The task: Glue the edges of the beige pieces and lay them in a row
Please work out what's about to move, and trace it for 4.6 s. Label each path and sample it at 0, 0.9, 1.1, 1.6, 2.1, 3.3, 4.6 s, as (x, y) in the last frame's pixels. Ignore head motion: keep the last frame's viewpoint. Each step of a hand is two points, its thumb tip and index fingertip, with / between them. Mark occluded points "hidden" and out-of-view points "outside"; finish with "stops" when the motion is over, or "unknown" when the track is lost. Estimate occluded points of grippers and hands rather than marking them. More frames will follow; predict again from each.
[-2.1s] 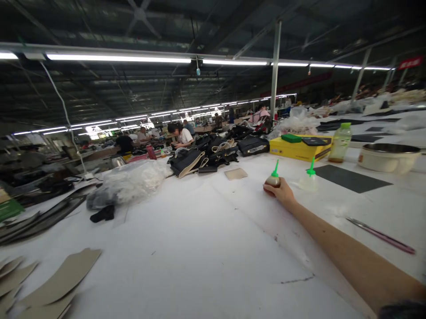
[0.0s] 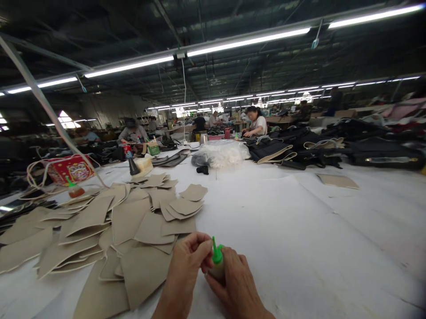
left hand: (215, 240)/(214, 246) (206, 236)/(207, 236) (215, 239)/(215, 237) (215, 240)/(217, 249) (214, 235)/(210, 243) (219, 234)/(218, 236) (226, 239)/(221, 241)
right hand: (214, 274)/(215, 262) (214, 274)/(216, 253) (215, 273)/(217, 253) (216, 274)/(217, 255) (217, 274)/(217, 256) (219, 273)/(219, 252) (223, 273)/(222, 250)

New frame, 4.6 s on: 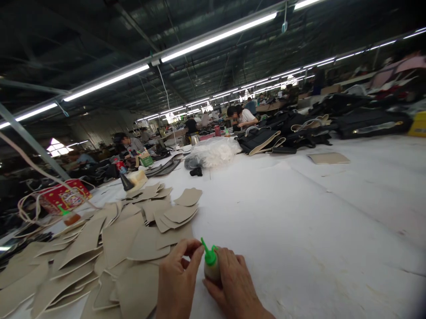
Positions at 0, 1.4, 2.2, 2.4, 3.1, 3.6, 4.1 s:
left hand: (204, 246)/(202, 248) (214, 242)/(206, 234) (208, 229)/(203, 235) (217, 243)/(214, 244) (194, 216)/(188, 225) (208, 244)/(208, 242) (209, 245)/(210, 244)
right hand: (214, 280)/(210, 256) (217, 280)/(214, 257) (219, 280)/(217, 260) stops

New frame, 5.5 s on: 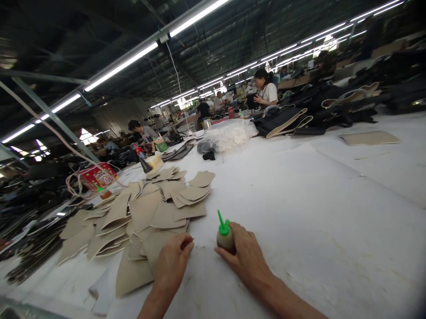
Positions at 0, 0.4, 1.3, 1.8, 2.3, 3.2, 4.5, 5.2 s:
glue bottle with green nozzle: (226, 237) (225, 236) (216, 244) (214, 249) (214, 248) (218, 238) (219, 245) (250, 212)
left hand: (192, 243)/(195, 243) (192, 243)/(195, 248) (107, 313)/outside outside outside (177, 259)/(184, 261) (196, 204)/(200, 215) (205, 174)/(208, 176)
right hand: (221, 248)/(224, 226) (219, 244)/(223, 223) (206, 250)/(217, 233) (203, 255)/(216, 235) (203, 254)/(215, 234) (212, 246)/(220, 225) (212, 257)/(216, 232) (259, 202)/(249, 202)

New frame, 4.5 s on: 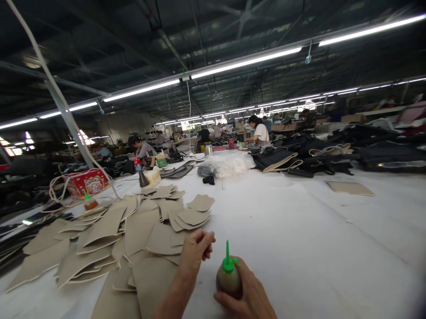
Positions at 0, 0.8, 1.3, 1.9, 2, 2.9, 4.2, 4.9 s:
glue bottle with green nozzle: (229, 277) (263, 244) (275, 254) (304, 316) outside (303, 317) (319, 318) (280, 296)
beige piece with notched edge: (201, 203) (201, 197) (206, 225) (216, 288) (215, 286) (214, 285) (210, 283) (211, 283)
left hand: (211, 229)/(212, 242) (212, 199)/(213, 201) unknown
right hand: (223, 291)/(226, 262) (272, 235)/(259, 234) (286, 252)/(281, 241) (318, 314)/(304, 291) (319, 310)/(303, 293) (304, 314)/(298, 291) (318, 313)/(314, 286) (271, 304)/(274, 270)

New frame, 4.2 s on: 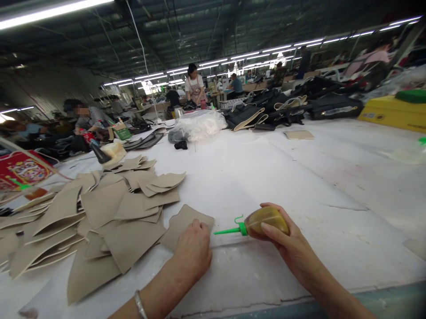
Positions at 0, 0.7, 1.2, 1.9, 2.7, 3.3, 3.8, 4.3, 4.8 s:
glue bottle with green nozzle: (264, 224) (236, 218) (226, 218) (230, 214) (230, 222) (228, 238) (227, 245) (233, 229) (236, 219)
beige piece with notched edge: (188, 227) (182, 227) stops
left hand: (201, 247)/(204, 237) (194, 230)/(209, 221) (193, 231)/(206, 221) (195, 232)/(205, 221) (193, 235)/(203, 220) (195, 237)/(202, 221) (195, 237)/(203, 222) stops
right hand: (263, 221)/(263, 205) (229, 226)/(232, 201) (221, 226)/(219, 204) (222, 220)/(226, 200) (222, 229)/(230, 207) (221, 244)/(228, 220) (222, 248)/(228, 221) (228, 236)/(233, 213) (231, 225)/(237, 205)

